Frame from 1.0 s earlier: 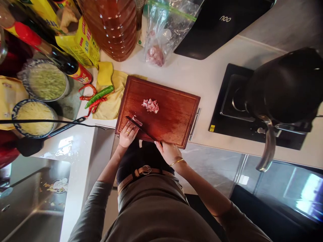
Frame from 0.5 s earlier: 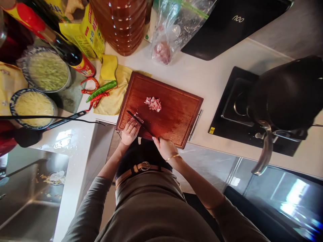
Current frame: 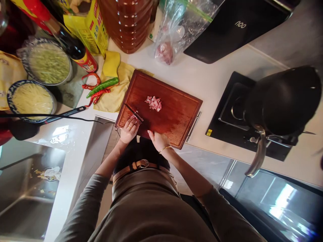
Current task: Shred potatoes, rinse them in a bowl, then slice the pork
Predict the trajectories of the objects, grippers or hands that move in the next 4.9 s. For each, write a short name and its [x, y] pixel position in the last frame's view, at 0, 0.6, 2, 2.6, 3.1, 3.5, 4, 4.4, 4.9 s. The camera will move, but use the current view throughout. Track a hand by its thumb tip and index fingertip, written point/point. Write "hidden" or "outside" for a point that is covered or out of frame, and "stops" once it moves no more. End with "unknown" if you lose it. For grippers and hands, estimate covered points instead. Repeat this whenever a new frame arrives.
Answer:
black kitchen knife: [138, 119] [144, 116] [147, 123] [148, 123] [168, 133] [168, 128] [167, 129] [165, 127] [159, 120]
chunk of raw pork: [135, 119] [136, 119] [138, 117] [139, 116] [140, 115] [144, 118] [144, 119] [139, 121] [138, 120]
left hand: [138, 127]/[140, 124] [138, 127]/[140, 124] [140, 127]/[143, 123] [143, 123]/[145, 123] [144, 118]/[145, 114] [146, 116]/[144, 116] [147, 118]/[145, 117] [149, 111]/[147, 110] [147, 115]/[143, 116]
right hand: [150, 134]/[154, 139] [153, 127]/[153, 132] [157, 133]/[160, 137] [157, 134]/[161, 138] [182, 147]/[180, 152] [181, 144]/[178, 152] [178, 146]/[176, 152] [176, 144]/[173, 151] [169, 137]/[164, 144]

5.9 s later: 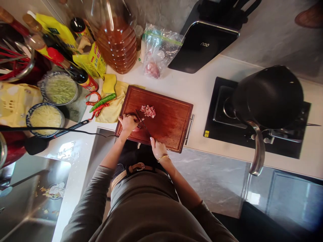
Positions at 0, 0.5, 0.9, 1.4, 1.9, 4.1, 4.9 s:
black kitchen knife: [144, 124] [144, 124] [143, 124] [144, 126] [160, 131] [137, 132] [131, 124]
left hand: [139, 120]/[137, 120] [139, 122]/[137, 122] [140, 118]/[136, 121] [139, 119]/[135, 121] [142, 119]/[140, 122] [133, 130]/[130, 125] [133, 128]/[131, 126]
right hand: [151, 138]/[152, 143] [150, 138]/[152, 142] [150, 138]/[152, 142] [152, 139]/[154, 145] [171, 146]/[168, 153] [146, 145]/[151, 147] [142, 139]/[148, 142]

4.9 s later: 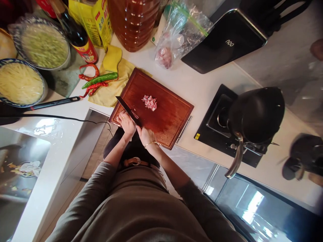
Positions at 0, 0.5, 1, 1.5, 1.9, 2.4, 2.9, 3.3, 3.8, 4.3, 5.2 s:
black kitchen knife: [129, 112] [138, 120] [139, 119] [151, 115] [146, 115] [143, 113] [153, 124] [145, 117] [144, 122] [158, 126] [140, 119]
chunk of raw pork: [129, 116] [131, 115] [131, 116] [137, 112] [135, 114] [135, 114] [136, 113] [134, 113] [135, 113] [136, 111] [132, 113]
left hand: [130, 117]/[128, 114] [130, 115]/[130, 114] [123, 113]/[120, 112] [137, 111]/[136, 107] [141, 119]/[142, 115] [139, 120]/[142, 114] [138, 120]/[142, 113] [137, 121]/[142, 116] [138, 121]/[140, 119] [138, 116]/[139, 111] [136, 121]/[136, 117]
right hand: [139, 130]/[144, 134] [142, 127]/[144, 133] [147, 129]/[148, 133] [159, 131]/[155, 136] [153, 130]/[153, 135] [150, 126]/[152, 131] [163, 136]/[163, 143] [155, 131]/[156, 136] [152, 134]/[155, 140] [167, 143]/[165, 147] [149, 133]/[151, 138]

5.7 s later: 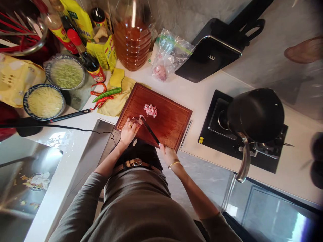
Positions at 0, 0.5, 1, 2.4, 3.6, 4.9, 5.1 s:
black kitchen knife: [151, 131] [144, 126] [140, 125] [160, 127] [149, 122] stops
chunk of raw pork: [135, 120] [136, 120] [135, 122] [144, 116] stops
left hand: [138, 127]/[138, 124] [138, 127]/[138, 126] [138, 127]/[138, 126] [147, 117]/[145, 117] [144, 119]/[143, 121] [145, 119]/[145, 120] [145, 118]/[143, 117]
right hand: [160, 144]/[159, 148] [151, 138]/[153, 144] [147, 135]/[150, 142] [167, 141]/[163, 146] [154, 134]/[155, 139] stops

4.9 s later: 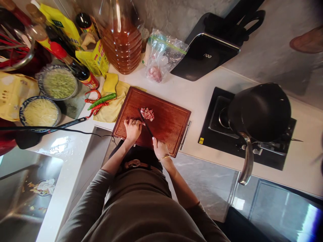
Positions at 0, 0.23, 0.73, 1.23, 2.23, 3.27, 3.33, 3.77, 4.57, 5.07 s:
black kitchen knife: [146, 124] [146, 124] [144, 123] [142, 118] [146, 126] [134, 129] [132, 126] [140, 131] [143, 126] [148, 121]
chunk of raw pork: [139, 122] [138, 121] [137, 121] [137, 120] [131, 129] stops
left hand: [141, 124]/[141, 124] [141, 123]/[140, 122] [140, 123]/[141, 124] [140, 123]/[141, 126] [128, 125]/[130, 123] [132, 129]/[130, 127] stops
right hand: [153, 138]/[153, 143] [151, 138]/[152, 143] [151, 137]/[152, 142] [148, 131]/[148, 137] [156, 135]/[155, 145] [142, 140]/[146, 145] [139, 137]/[144, 143] [147, 142]/[150, 148] [152, 129]/[153, 141] [156, 130]/[158, 140]

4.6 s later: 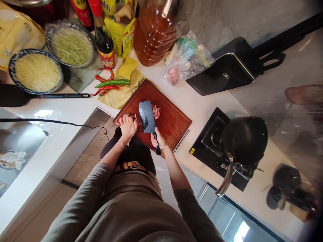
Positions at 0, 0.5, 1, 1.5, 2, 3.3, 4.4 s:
black kitchen knife: [148, 121] [154, 117] [148, 119] [150, 115] [146, 122] [150, 121] [151, 117]
left hand: [136, 120]/[134, 117] [136, 121]/[134, 116] [142, 126]/[147, 122] [142, 126]/[147, 122] [142, 126]/[145, 125] [141, 126]/[143, 123] [138, 124]/[133, 120]
right hand: [157, 126]/[154, 138] [161, 128]/[158, 138] [157, 131]/[160, 136] [157, 128]/[156, 134] [153, 135]/[158, 137] [158, 133]/[154, 143] [158, 131]/[155, 138]

